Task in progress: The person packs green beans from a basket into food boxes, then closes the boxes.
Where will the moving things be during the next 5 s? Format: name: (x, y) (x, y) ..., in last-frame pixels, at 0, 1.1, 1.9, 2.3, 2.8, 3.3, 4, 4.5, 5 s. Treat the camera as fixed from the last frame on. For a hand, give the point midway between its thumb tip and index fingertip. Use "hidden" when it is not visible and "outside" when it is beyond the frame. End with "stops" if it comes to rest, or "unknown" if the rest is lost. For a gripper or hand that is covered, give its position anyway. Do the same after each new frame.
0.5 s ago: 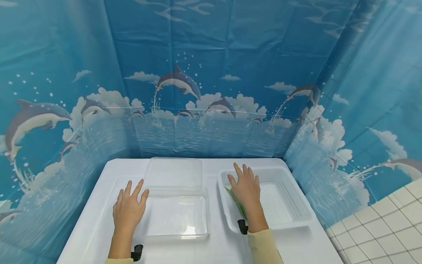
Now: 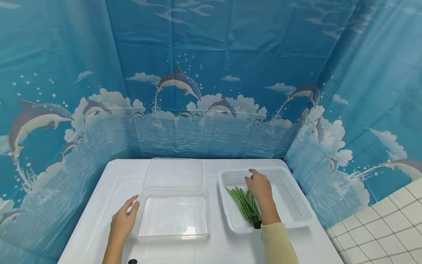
green bean: hidden (253, 205) (255, 204) (255, 197) (234, 189) (196, 198) (179, 218) stops
right hand: (254, 174) (263, 193) (263, 196) (260, 181) (239, 172) (198, 181) (178, 207) (180, 210) (181, 203)

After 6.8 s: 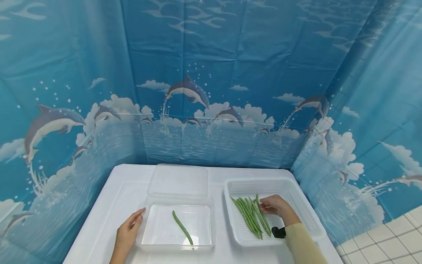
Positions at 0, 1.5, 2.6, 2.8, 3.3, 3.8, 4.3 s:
green bean: (263, 216) (250, 207) (200, 208) (193, 213) (186, 221) (187, 226) (188, 226)
right hand: (267, 202) (254, 196) (203, 200) (196, 205) (189, 214) (191, 221) (191, 216)

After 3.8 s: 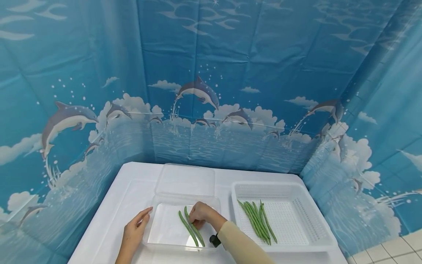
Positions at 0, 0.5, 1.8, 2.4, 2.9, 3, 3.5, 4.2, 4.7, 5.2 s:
green bean: hidden hidden hidden hidden (264, 221) (264, 221) (263, 221) (257, 213) (240, 203) (218, 205)
right hand: (197, 222) (198, 218) (249, 196) (271, 204) (274, 212) (273, 213) (272, 212) (262, 201) (243, 190) (221, 192)

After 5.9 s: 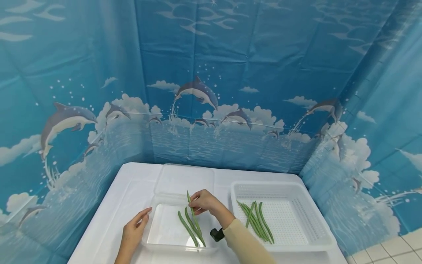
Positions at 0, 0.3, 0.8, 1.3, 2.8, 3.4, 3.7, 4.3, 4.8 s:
green bean: (193, 215) (192, 220) (191, 226) stops
right hand: (196, 204) (194, 210) (193, 218) (193, 216) (259, 193) (271, 206) (270, 211) (265, 212) (261, 205)

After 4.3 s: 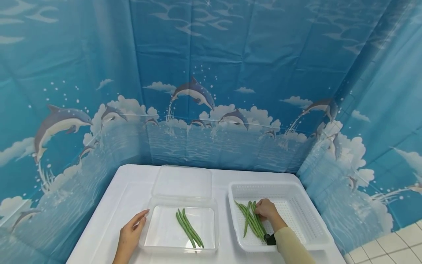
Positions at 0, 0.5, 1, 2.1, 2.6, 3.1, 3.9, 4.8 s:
green bean: (259, 221) (256, 218) (242, 207) (192, 218) (184, 229) (183, 230) stops
right hand: (263, 212) (259, 206) (244, 194) (193, 207) (184, 222) (186, 225) (190, 214) (238, 195)

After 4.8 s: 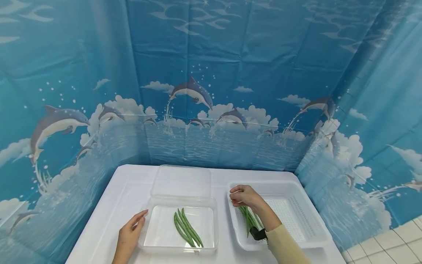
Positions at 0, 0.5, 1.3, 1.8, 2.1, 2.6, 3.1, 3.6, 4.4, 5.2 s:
green bean: (259, 222) (259, 222) (259, 222) (257, 222) (254, 220) (248, 213) (230, 205) (204, 209) (189, 225) (190, 228)
right hand: (237, 195) (252, 200) (259, 210) (260, 210) (258, 209) (253, 201) (233, 192) (206, 197) (190, 216) (190, 216)

